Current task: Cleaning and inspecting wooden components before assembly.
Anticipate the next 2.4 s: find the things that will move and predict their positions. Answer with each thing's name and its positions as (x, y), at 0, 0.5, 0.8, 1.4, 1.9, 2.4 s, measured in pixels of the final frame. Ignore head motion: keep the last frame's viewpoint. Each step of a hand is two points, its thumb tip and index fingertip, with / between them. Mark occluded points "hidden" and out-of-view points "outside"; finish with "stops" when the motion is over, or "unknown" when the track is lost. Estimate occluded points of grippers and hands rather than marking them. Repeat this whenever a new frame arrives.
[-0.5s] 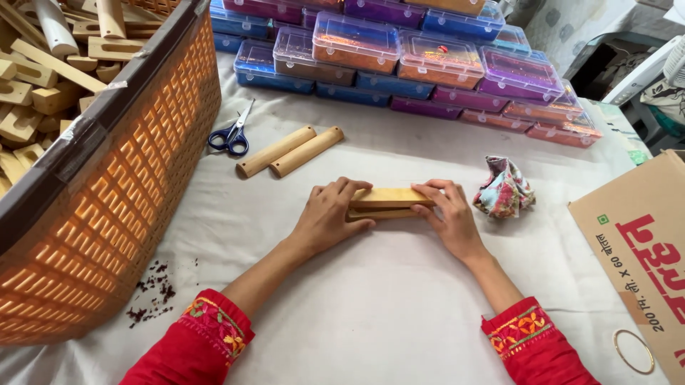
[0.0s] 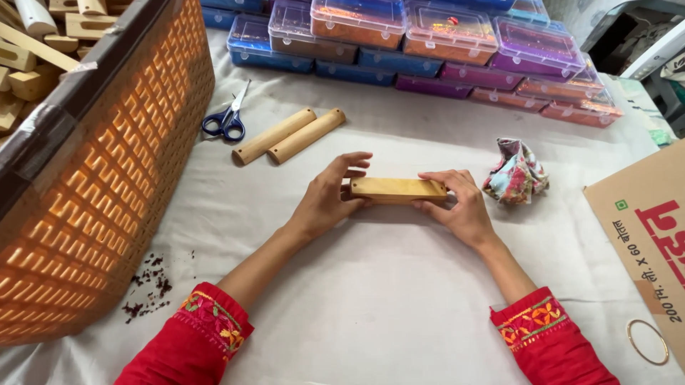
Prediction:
left hand: (370, 202)/(370, 157) (370, 200)/(364, 157) (363, 189)/(348, 146) (363, 201)/(360, 157) (359, 199)/(356, 157) (370, 202)/(351, 153)
right hand: (417, 207)/(421, 177) (419, 205)/(426, 173) (423, 203)/(428, 171) (422, 206)/(426, 175) (420, 208)/(424, 176) (475, 169)/(480, 145)

